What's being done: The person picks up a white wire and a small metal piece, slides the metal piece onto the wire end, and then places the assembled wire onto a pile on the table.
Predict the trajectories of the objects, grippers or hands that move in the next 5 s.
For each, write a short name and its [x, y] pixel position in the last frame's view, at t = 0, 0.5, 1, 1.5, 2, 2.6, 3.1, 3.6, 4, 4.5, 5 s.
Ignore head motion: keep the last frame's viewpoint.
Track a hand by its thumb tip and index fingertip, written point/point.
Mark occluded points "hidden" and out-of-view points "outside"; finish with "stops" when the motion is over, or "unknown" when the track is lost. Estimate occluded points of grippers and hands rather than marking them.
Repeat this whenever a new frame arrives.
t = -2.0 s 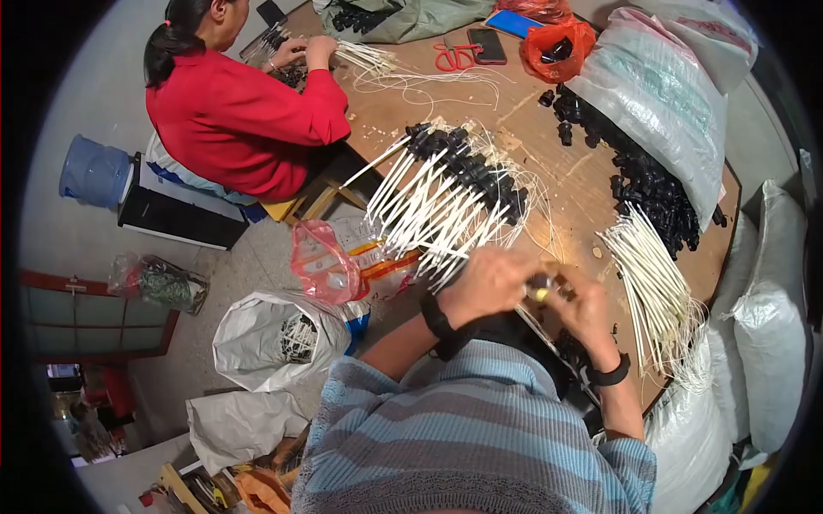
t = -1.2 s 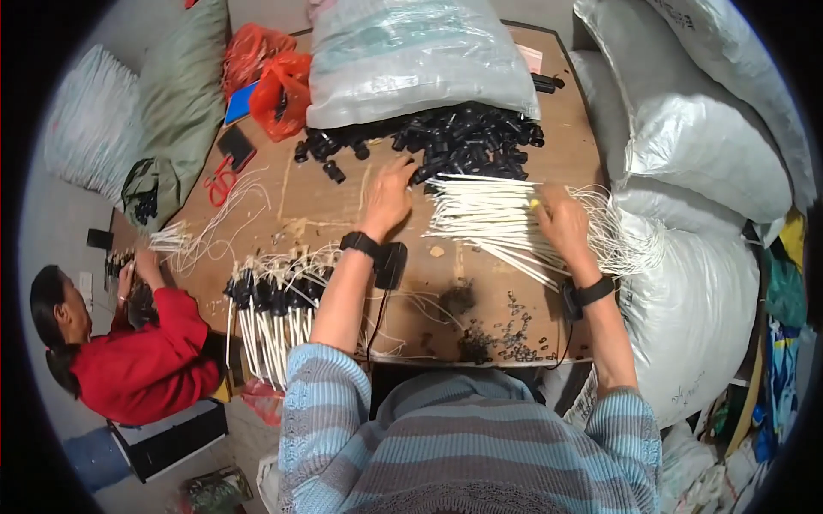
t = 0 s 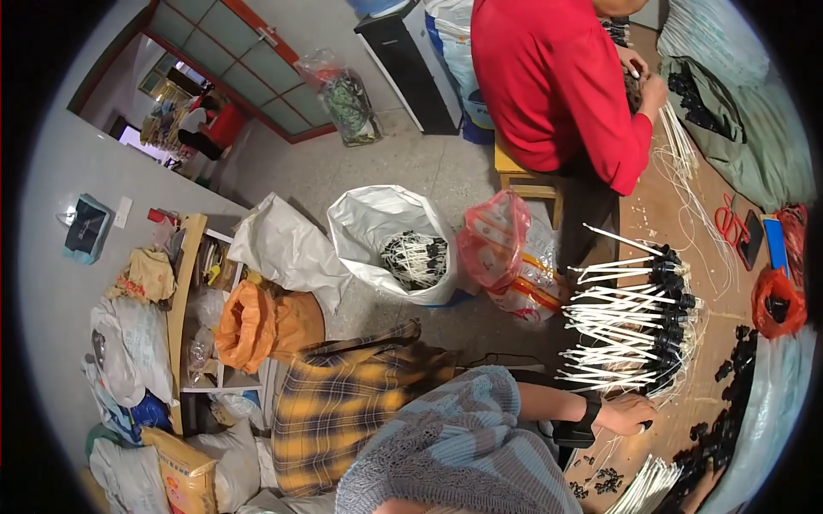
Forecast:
black plastic lamp socket: [646, 423] [633, 401] [630, 416] [602, 418] [595, 415] [598, 421] [596, 381] [591, 402] [591, 477] [625, 437] [623, 440]
white sleeved wire: hidden hidden hidden hidden hidden hidden hidden hidden hidden [615, 482] [594, 480]
left hand: [639, 424]/[642, 420] [628, 402]/[639, 406] [625, 418]/[633, 422] [596, 415]/[612, 421] [591, 412]/[605, 420] [596, 417]/[604, 419] [586, 379]/[606, 384] [585, 400]/[602, 408] [590, 468]/[597, 481] [616, 441]/[630, 448] [612, 444]/[617, 457]
right hand: [712, 455]/[724, 451] [671, 482]/[694, 474] outside [583, 478]/[592, 476] [585, 467]/[589, 466] [586, 465]/[588, 465] [583, 463]/[592, 460] [562, 493]/[573, 488] outside [590, 511]/[596, 511] [581, 498]/[597, 491]

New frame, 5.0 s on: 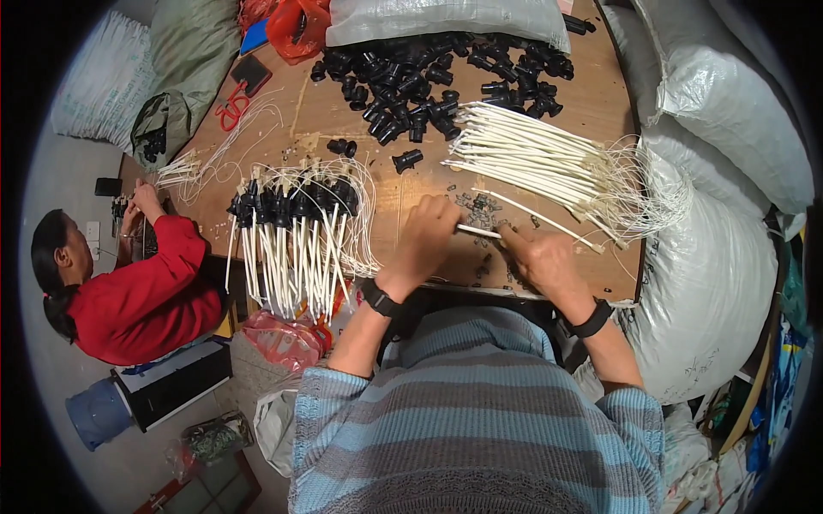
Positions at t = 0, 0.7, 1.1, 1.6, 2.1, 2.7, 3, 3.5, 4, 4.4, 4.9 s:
black plastic lamp socket: [434, 209] [436, 214] [458, 219] [460, 225] [472, 242] [458, 237] [461, 235] [460, 239] [464, 240] [477, 251] [480, 245]
white sleeved wire: [486, 234] [422, 230] [442, 233] [427, 239] [434, 245] [440, 245] [439, 243] [436, 244] [435, 251] [449, 270] [455, 258]
left hand: [439, 223]/[454, 212] [446, 225]/[444, 217] [468, 229]/[467, 218] [443, 234]/[462, 214] [458, 244]/[477, 219] [459, 241]/[465, 226] [460, 239]/[465, 219] [454, 247]/[464, 225] [455, 248]/[460, 233] [445, 238]/[450, 217] [427, 208]/[436, 190]
right hand: [513, 243]/[502, 225] [497, 251]/[499, 245] [491, 252]/[487, 237] [495, 234]/[491, 224] [488, 244]/[478, 229] [490, 248]/[481, 233] [492, 248]/[480, 229] [488, 251]/[479, 239] [491, 255]/[478, 235] [481, 254]/[472, 239] [500, 236]/[497, 231]

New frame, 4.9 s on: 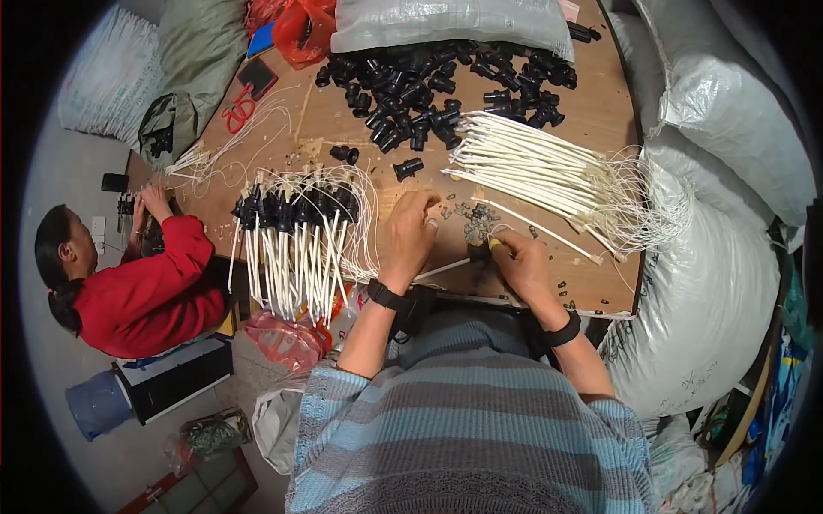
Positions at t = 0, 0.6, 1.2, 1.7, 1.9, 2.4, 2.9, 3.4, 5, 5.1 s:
black plastic lamp socket: [478, 253] [483, 252] [484, 246] [478, 242] [478, 243] [477, 243] [483, 253] [417, 233] [368, 215] [368, 215]
white sleeved wire: [453, 266] [454, 263] [453, 253] [450, 244] [452, 246] [438, 235] [431, 258] [378, 256] [361, 256] [361, 256]
black plastic lamp socket: [408, 168] [408, 168] [408, 168] [408, 168] [408, 168] [408, 168] [408, 168] [408, 168] [431, 215] [429, 216]
white sleeved wire: [540, 227] [540, 227] [540, 227] [540, 227] [540, 227] [540, 227] [540, 227] [540, 227] [489, 237] [488, 237]
left hand: [427, 216]/[435, 198] [423, 218]/[429, 197] [467, 237]/[475, 227] [472, 235]/[477, 227] [469, 236]/[476, 227] [464, 237]/[477, 219] [473, 255]/[484, 240] [419, 232]/[419, 221] [424, 220]/[443, 189] [423, 221]/[443, 190]
right hand: [498, 245]/[495, 240] [501, 242]/[498, 240] [496, 239]/[492, 234] [489, 246]/[486, 238] [489, 248]/[487, 239] [494, 258]/[486, 241] [488, 258]/[494, 249] [507, 232]/[510, 223] [519, 255]/[510, 244] [520, 256]/[511, 244]

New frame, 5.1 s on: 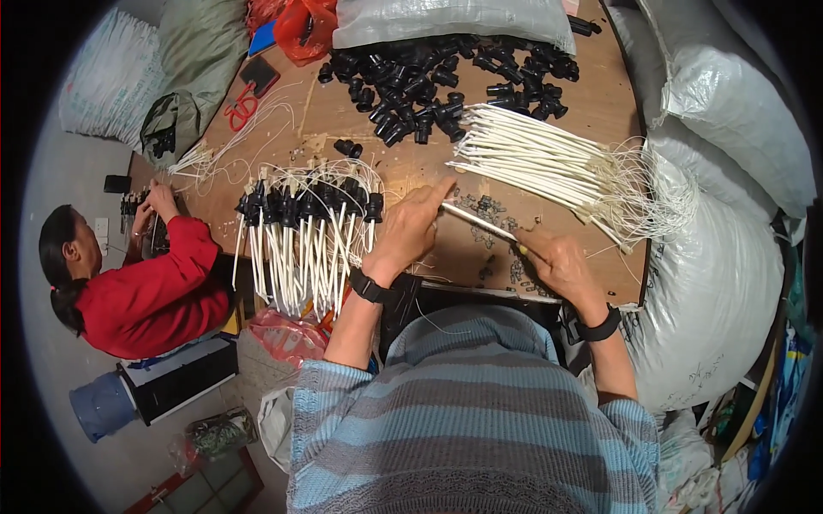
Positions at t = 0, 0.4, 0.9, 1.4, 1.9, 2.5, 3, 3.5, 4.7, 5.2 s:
black plastic lamp socket: [436, 208] [445, 212] [457, 216] [459, 228] [466, 225] [470, 236] [470, 242] hidden hidden [476, 238]
white sleeved wire: [495, 229] [500, 230] [449, 228] [437, 235] [451, 235] [445, 242] [453, 246] [457, 259] [451, 254] [470, 239]
left hand: [430, 214]/[450, 182] [445, 223]/[462, 215] [471, 229]/[471, 220] [442, 238]/[460, 215] [460, 238]/[470, 213] [453, 240]/[468, 227] [462, 249]/[475, 227] [451, 260]/[468, 252] [487, 248]/[506, 239] [471, 236]/[478, 226]
right hand: [527, 247]/[519, 236] [549, 238]/[551, 221] [488, 256]/[490, 243] [501, 239]/[495, 224] [492, 243]/[490, 239] [492, 244]/[488, 235] [492, 254]/[489, 242] [485, 257]/[477, 248] [493, 240]/[488, 237] [490, 243]/[490, 239]

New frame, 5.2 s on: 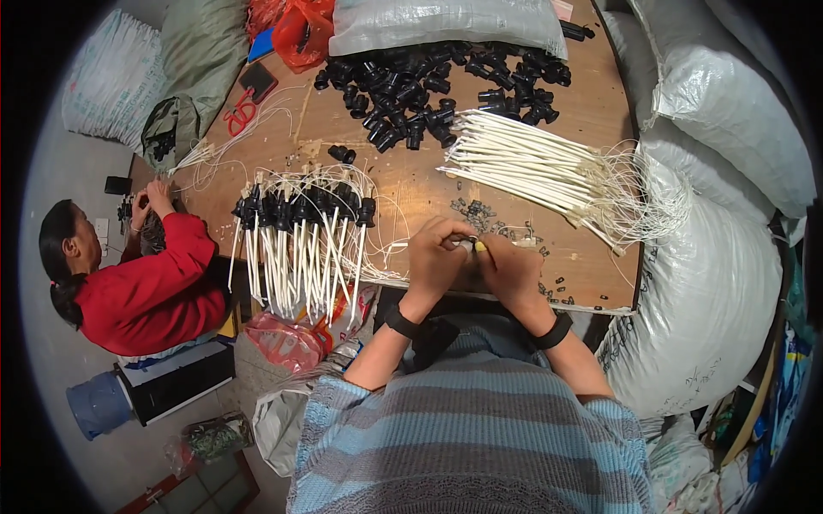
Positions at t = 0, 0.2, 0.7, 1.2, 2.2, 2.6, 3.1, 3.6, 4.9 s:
black plastic lamp socket: [465, 242] [467, 246] [456, 241] [466, 247] [455, 258] [450, 262] [465, 305] [457, 302] hidden
white sleeved wire: [460, 243] [459, 244] [456, 240] [452, 235] [435, 258] [424, 262] [443, 318] [429, 313] hidden
left hand: [462, 241]/[468, 231] [459, 241]/[464, 234] [453, 237]/[459, 228] [457, 240]/[469, 225] [474, 265]/[486, 249] [445, 271]/[456, 247] [462, 322]/[478, 312] [453, 309]/[464, 290] [359, 158]/[361, 155]
right hand: [481, 247]/[481, 243] [482, 252]/[477, 241] [477, 249]/[492, 238] [484, 252]/[498, 244] [491, 264]/[498, 263] [473, 276]/[481, 260] [472, 306]/[474, 303] [483, 312]/[484, 299] [551, 220]/[551, 207]

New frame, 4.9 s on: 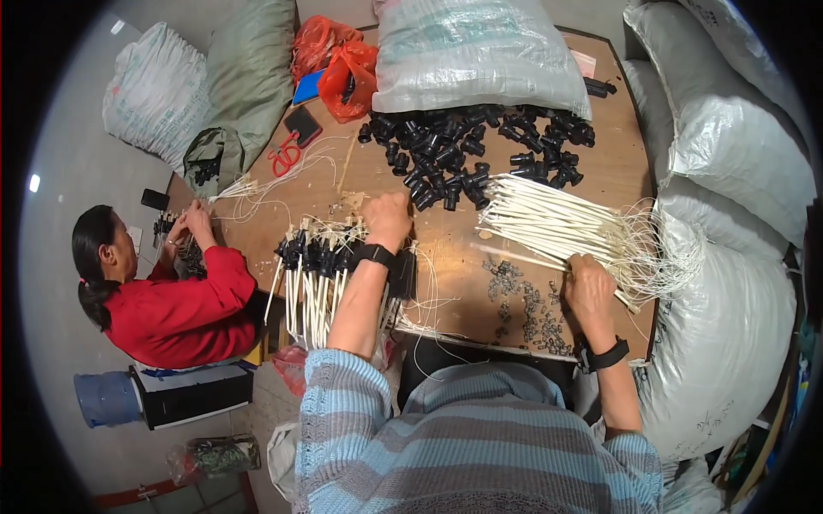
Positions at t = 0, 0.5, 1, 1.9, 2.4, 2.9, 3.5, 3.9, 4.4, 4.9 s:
black plastic lamp socket: hidden [446, 241] [463, 270] [454, 279] [489, 278] [488, 288] [498, 305] [500, 302] [499, 301] [492, 305]
white sleeved wire: [540, 262] [528, 255] [524, 283] [458, 275] [493, 274] [484, 289] [500, 309] [495, 307] [491, 307] [484, 310]
left hand: [399, 212]/[400, 208] [441, 254]/[450, 231] [451, 275]/[472, 250] [462, 285]/[461, 267] [496, 285]/[497, 269] [479, 299]/[495, 279] [488, 319]/[516, 294] [491, 309]/[507, 281] [493, 298]/[494, 288] [485, 299]/[492, 294]
right hand: [573, 277]/[574, 265] [559, 286]/[559, 271] [560, 307]/[556, 293] [573, 294]/[569, 278] [514, 303]/[521, 302] [524, 298]/[517, 286] [514, 316]/[506, 302] [518, 310]/[510, 295] [513, 303]/[509, 291] [509, 307]/[503, 299]

